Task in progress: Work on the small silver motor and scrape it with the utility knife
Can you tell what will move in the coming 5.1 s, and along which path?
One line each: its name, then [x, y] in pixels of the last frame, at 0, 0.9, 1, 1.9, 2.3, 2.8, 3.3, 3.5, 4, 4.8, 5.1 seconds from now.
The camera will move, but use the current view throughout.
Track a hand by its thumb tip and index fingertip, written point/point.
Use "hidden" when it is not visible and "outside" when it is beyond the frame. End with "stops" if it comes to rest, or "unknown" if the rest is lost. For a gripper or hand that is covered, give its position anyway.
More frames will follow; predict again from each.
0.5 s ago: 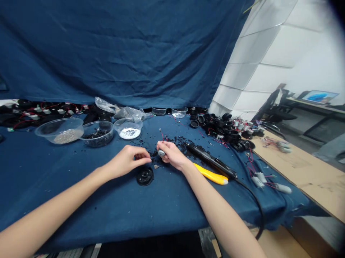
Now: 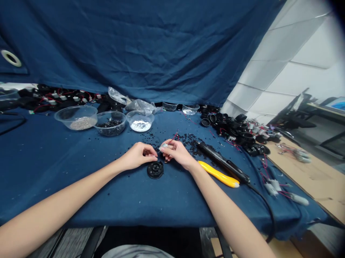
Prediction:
small silver motor with wires: [167, 147] [160, 153] [160, 153] [160, 153] [163, 150] stops
left hand: [159, 159]/[157, 159] [157, 160]/[150, 161] [157, 160]/[151, 161] [158, 160]/[153, 161] [162, 157]/[158, 158] stops
right hand: [160, 149]/[162, 148] [154, 159]/[158, 155] [154, 160]/[158, 156] [153, 160]/[158, 158] [156, 158]/[161, 155] stops

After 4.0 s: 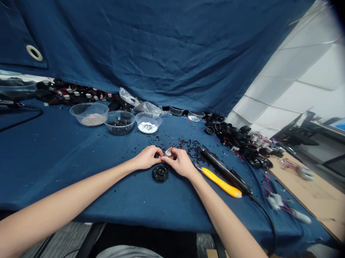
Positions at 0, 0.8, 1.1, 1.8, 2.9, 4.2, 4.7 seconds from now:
small silver motor with wires: [168, 153] [168, 153] [168, 152] hidden hidden [175, 150] [182, 148]
left hand: [166, 160]/[162, 159] [167, 160]/[162, 160] [165, 160]/[162, 159] [164, 160]/[167, 147] [164, 159]/[163, 155] [172, 153]/[169, 160] [172, 167]/[170, 167]
right hand: [162, 158]/[165, 158] [162, 158]/[166, 159] [162, 158]/[166, 159] [164, 156]/[167, 154] [161, 156]/[166, 156] [172, 146]/[176, 158] [179, 151]/[179, 156]

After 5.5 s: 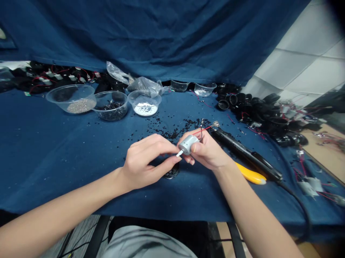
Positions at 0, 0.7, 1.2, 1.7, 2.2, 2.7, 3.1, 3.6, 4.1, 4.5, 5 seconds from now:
small silver motor with wires: [189, 145] [153, 121] [146, 118] [163, 144] [165, 148] [172, 155] [173, 160] [174, 162] [175, 168] [174, 174] [175, 174]
yellow utility knife: [249, 174] [249, 174] [249, 174] [228, 164] [222, 175] [230, 185] [221, 191] [223, 193] [239, 184] [227, 194] [226, 194]
small white plastic sleeve: [180, 153] [142, 119] [153, 126] [163, 133] [174, 141] [180, 152] [180, 162] [182, 164] [186, 166] [187, 171] [187, 172]
left hand: [179, 156]/[180, 154] [161, 125]/[161, 123] [153, 124]/[153, 124] [168, 151]/[169, 148] [175, 155]/[165, 156] [179, 165]/[176, 158] [179, 172]/[179, 160] [180, 176]/[180, 163] [184, 184]/[179, 173] [183, 188]/[175, 187] [184, 190]/[176, 188]
right hand: [190, 146]/[178, 151] [229, 132]/[188, 141] [237, 166]/[217, 155] [239, 174]/[237, 168] [234, 164]/[225, 169] [228, 207]/[222, 179] [225, 208]/[221, 185] [225, 209]/[223, 184] [235, 192]/[231, 177] [231, 209]/[224, 189] [233, 210]/[223, 191]

